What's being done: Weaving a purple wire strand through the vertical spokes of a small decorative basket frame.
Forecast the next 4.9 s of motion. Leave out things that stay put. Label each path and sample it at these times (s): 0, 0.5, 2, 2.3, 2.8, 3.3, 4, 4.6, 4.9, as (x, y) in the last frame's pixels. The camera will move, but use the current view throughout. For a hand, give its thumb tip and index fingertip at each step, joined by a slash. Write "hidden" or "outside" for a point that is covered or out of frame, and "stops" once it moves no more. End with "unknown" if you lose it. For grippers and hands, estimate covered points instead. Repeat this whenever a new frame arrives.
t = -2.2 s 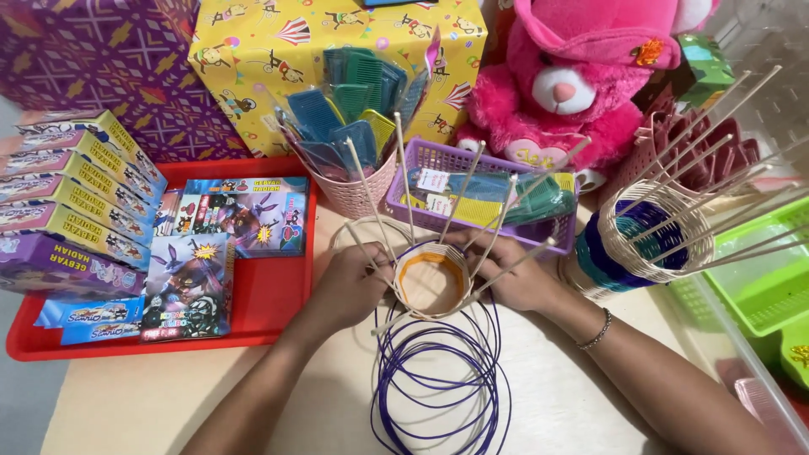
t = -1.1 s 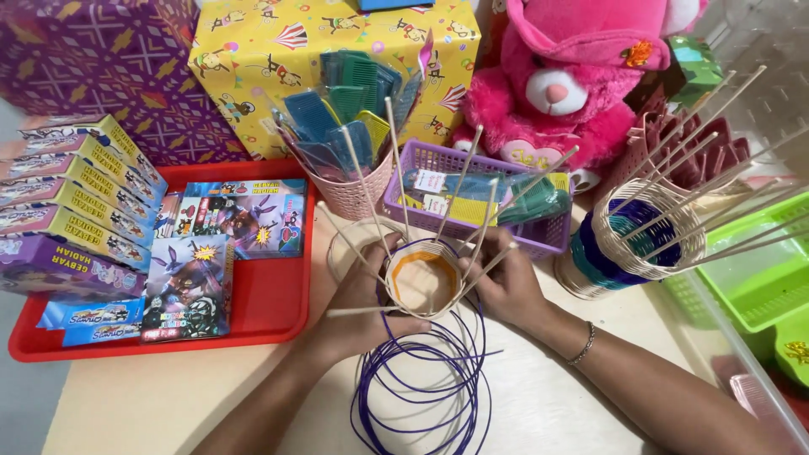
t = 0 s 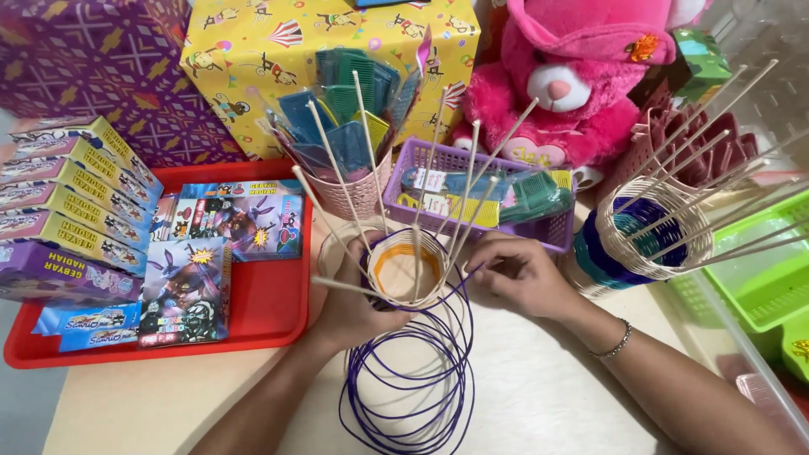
small woven basket frame with orange band and spokes: (407, 269) (406, 266) (410, 276) (412, 277) (415, 271) (421, 276) (425, 287) (434, 294) (436, 294)
coiled purple wire strand: (407, 377) (405, 376) (394, 381) (394, 381) (403, 376) (403, 380) (392, 388) stops
left hand: (408, 314)/(376, 235) (412, 310)/(378, 232) (395, 313)/(387, 232) (394, 315)/(389, 234) (402, 308)/(386, 234) (373, 265)/(399, 229) (385, 258)/(407, 246) (387, 266)/(390, 263) (389, 275)/(393, 261)
right hand: (474, 276)/(465, 269) (457, 330)/(452, 305) (454, 275)/(459, 251) (453, 270)/(457, 247) (475, 277)/(465, 273) (452, 274)/(461, 238) (448, 287)/(443, 242) (466, 287)/(444, 245) (468, 286)/(445, 244)

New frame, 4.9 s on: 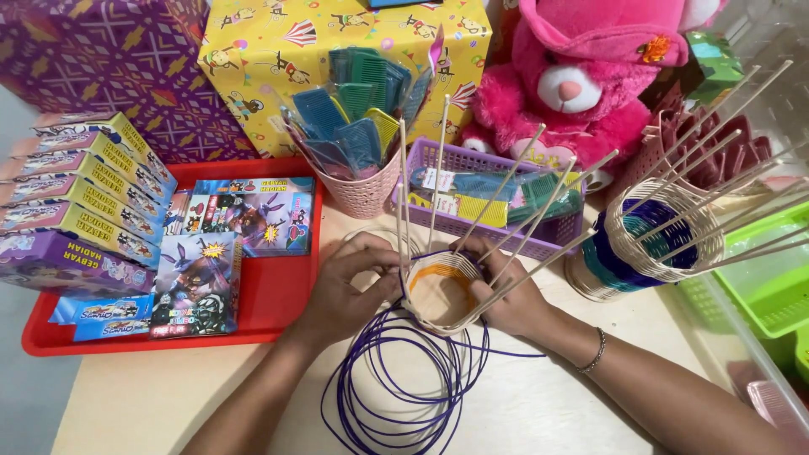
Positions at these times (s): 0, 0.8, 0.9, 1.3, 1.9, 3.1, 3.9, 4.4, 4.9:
left hand: (397, 272)/(402, 259) (389, 253)/(396, 249) (382, 237)/(391, 238) (377, 224)/(384, 231) (396, 236)/(404, 231) (393, 274)/(406, 266) (406, 269)/(410, 277) (407, 281)/(413, 272) (421, 299)/(406, 266)

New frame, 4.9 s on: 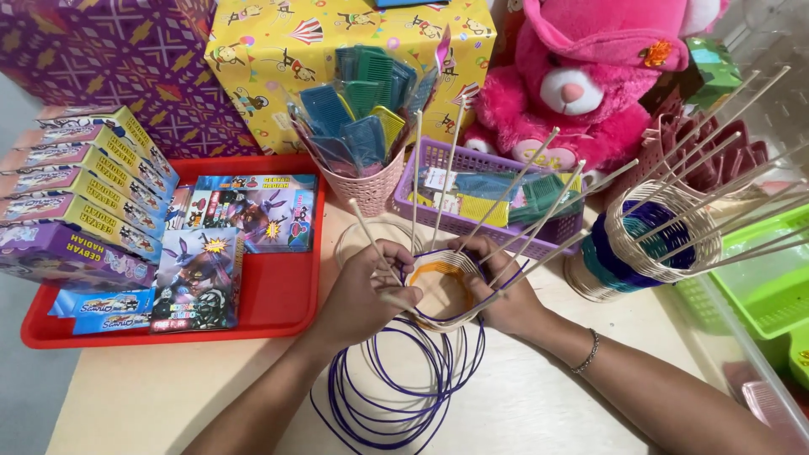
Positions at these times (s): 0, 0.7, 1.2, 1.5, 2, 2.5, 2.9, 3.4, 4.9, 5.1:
left hand: (423, 295)/(408, 263) (405, 284)/(399, 246) (396, 264)/(389, 223) (387, 258)/(391, 229) (410, 272)/(398, 224) (378, 254)/(392, 192) (366, 234)/(393, 205) (352, 274)/(400, 251) (425, 262)/(416, 250) (424, 264)/(438, 237)
right hand: (465, 279)/(450, 245) (464, 278)/(451, 242) (464, 269)/(455, 236) (465, 276)/(454, 236) (463, 272)/(454, 236) (464, 273)/(455, 239) (471, 273)/(459, 235) (479, 274)/(463, 236) (469, 265)/(465, 231) (468, 267)/(477, 226)

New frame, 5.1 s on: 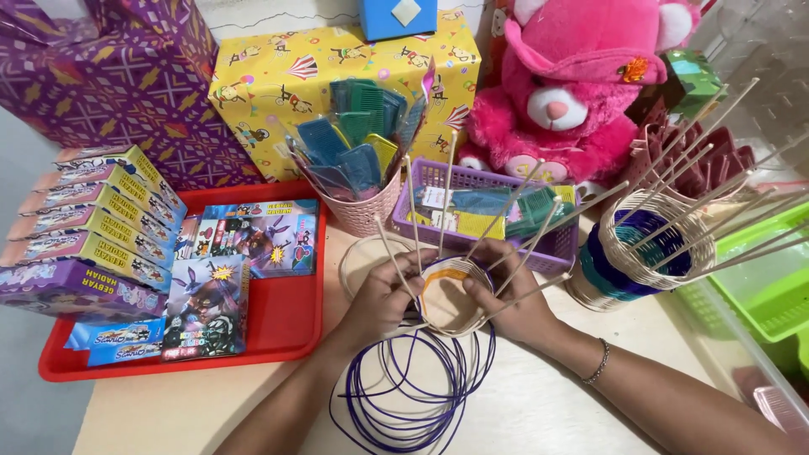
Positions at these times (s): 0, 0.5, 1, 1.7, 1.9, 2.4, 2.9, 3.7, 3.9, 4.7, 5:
left hand: (427, 281)/(438, 253) (420, 282)/(435, 252) (416, 278)/(436, 267) (408, 269)/(415, 259) (413, 271)/(418, 261) (409, 293)/(426, 266) (412, 310)/(413, 304) (419, 307)/(420, 295) (420, 319)/(418, 296) (410, 287)/(415, 281) (402, 285)/(414, 283)
right hand: (470, 281)/(476, 240) (465, 288)/(473, 264) (464, 299)/(465, 249) (449, 296)/(455, 249) (449, 302)/(451, 250) (456, 287)/(461, 249) stops

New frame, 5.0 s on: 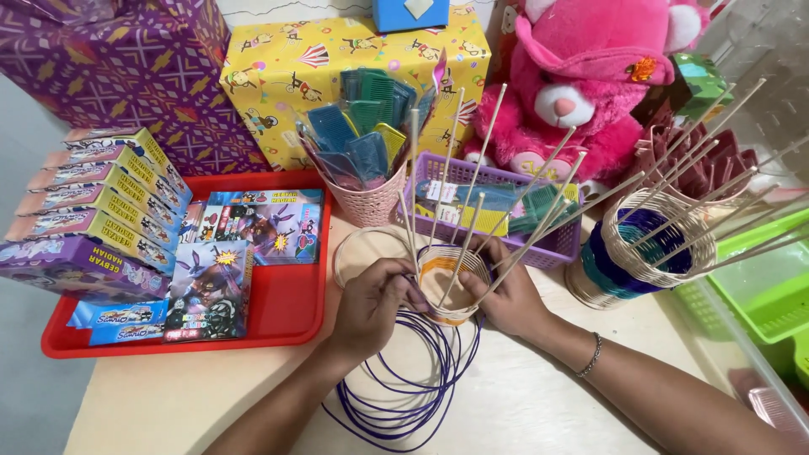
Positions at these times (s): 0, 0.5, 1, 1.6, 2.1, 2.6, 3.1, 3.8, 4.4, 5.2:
left hand: (403, 276)/(415, 275) (407, 272)/(413, 282) (396, 262)/(414, 283) (416, 262)/(418, 300) (417, 267)/(420, 279) (417, 275)/(422, 272) (379, 246)/(384, 247) (436, 280)/(435, 286) (404, 289)/(429, 275) (421, 308)/(419, 255)

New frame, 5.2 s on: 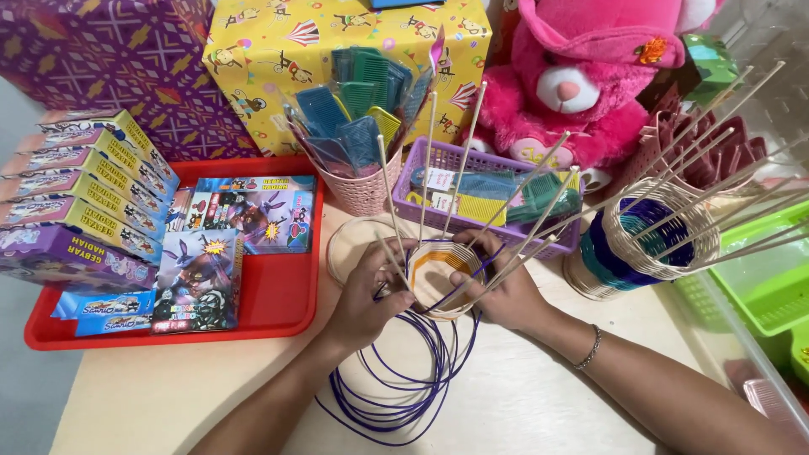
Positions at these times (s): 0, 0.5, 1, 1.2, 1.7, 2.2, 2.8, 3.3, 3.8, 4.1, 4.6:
coiled purple wire strand: (392, 374) (392, 372) (392, 370) (392, 370) (391, 369) (392, 371) (394, 375) (400, 376) (411, 378) (412, 366) (409, 373)
left hand: (417, 298)/(416, 244) (399, 264)/(417, 248) (400, 272)/(417, 247) (416, 281)/(418, 248) (416, 280)/(420, 247) (409, 297)/(421, 244) (411, 274)/(419, 251) (416, 277)/(429, 259) (417, 281)/(421, 261) (411, 276)/(415, 258) (418, 279)/(419, 259)
right hand: (453, 278)/(458, 237) (450, 275)/(456, 235) (449, 277)/(455, 236) (451, 276)/(455, 235) (452, 273)/(456, 232) (454, 288)/(463, 232) (477, 301)/(482, 277) (475, 328)/(478, 305) (478, 325)/(465, 314) (503, 287)/(503, 292) (473, 312)/(474, 314)

